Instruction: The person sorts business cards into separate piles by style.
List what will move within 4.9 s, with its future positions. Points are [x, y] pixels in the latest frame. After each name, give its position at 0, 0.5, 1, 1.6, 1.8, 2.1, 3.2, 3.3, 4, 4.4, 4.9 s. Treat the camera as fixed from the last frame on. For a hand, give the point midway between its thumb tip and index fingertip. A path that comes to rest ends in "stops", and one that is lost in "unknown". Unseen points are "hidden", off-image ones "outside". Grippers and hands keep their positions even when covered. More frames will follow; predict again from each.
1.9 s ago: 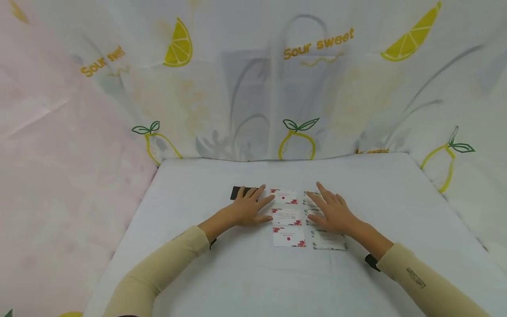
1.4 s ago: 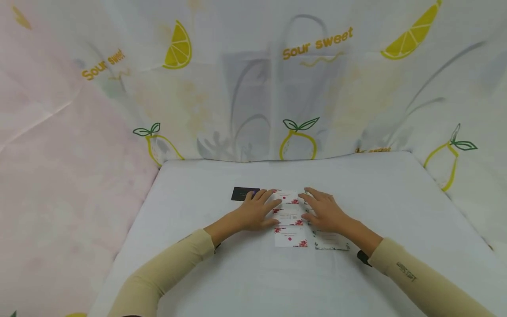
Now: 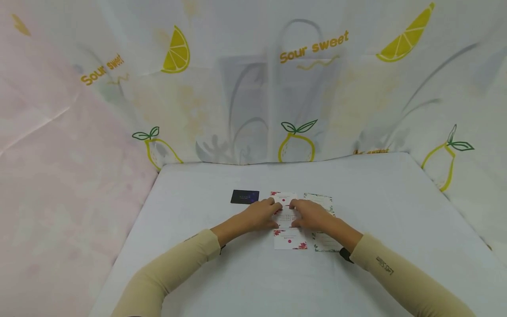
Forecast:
white card with red flowers: [287, 217] [287, 211] [285, 201] stops
left hand: [277, 219] [275, 214] [272, 204] [272, 197] [273, 196] [274, 197] [273, 201] [273, 201] [275, 199] [274, 208] [276, 238]
right hand: [286, 218] [287, 205] [285, 201] [285, 196] [285, 196] [285, 196] [286, 201] [286, 200] [286, 198] [291, 212] [291, 240]

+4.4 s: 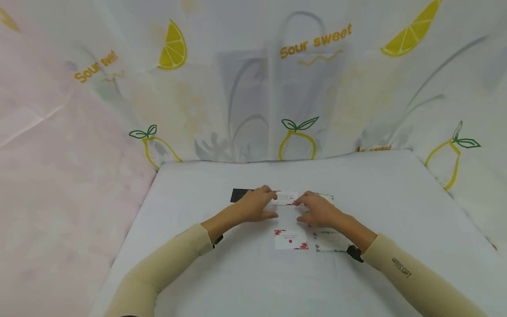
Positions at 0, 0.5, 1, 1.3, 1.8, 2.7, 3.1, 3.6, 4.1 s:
white card with red flowers and red dot: [291, 240] [290, 240] [289, 235] [289, 222] [287, 210] [285, 192] [284, 194] stops
left hand: [274, 208] [276, 238] [280, 236] [276, 222] [275, 211] [274, 194] [273, 196] stops
right hand: [292, 212] [292, 240] [291, 230] [292, 216] [289, 207] [288, 194] [286, 195] [286, 199] [287, 200]

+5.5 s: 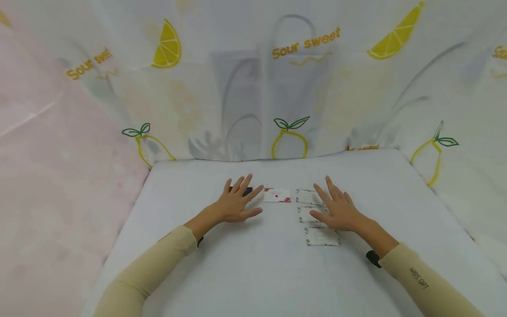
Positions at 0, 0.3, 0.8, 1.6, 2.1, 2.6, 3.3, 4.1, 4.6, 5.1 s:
right hand: [310, 199] [319, 204] [319, 199] [317, 194] [312, 196] stops

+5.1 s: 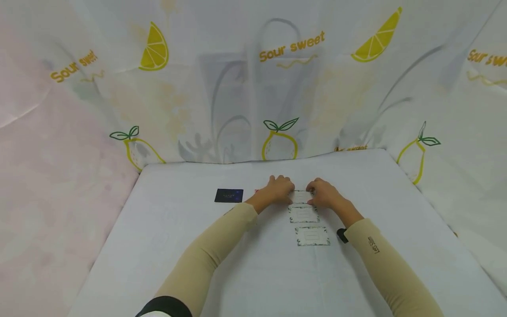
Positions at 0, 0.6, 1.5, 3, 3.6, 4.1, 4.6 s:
left hand: [288, 199] [290, 198] [295, 193] [294, 216] stops
right hand: [303, 197] [305, 197] [308, 189] [311, 210] [307, 214] stops

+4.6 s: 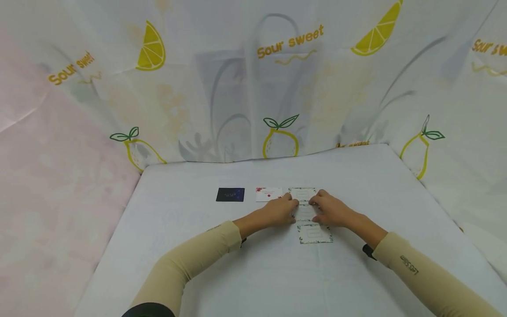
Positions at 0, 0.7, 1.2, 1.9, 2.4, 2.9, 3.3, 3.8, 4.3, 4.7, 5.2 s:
white card with green leaf border: [305, 212] [307, 208] [304, 204] [304, 202] [306, 201] [306, 193] [306, 190] [304, 192] stops
left hand: [293, 214] [295, 210] [291, 203] [292, 201] [293, 200] [293, 192] [294, 190] [291, 194] stops
right hand: [307, 212] [311, 202] [305, 204] [306, 206] [307, 203] [308, 194] [309, 192] [306, 194] stops

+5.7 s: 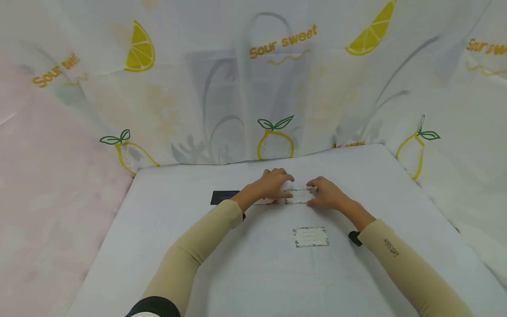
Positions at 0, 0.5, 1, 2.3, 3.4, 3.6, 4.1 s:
white card with green leaf border: [311, 236] [311, 236] [311, 236] [310, 237] [299, 220] [298, 217] [299, 198]
left hand: [288, 190] [277, 186] unknown
right hand: [303, 195] [312, 197] [315, 210] [311, 241] [299, 223] [300, 221] [302, 200]

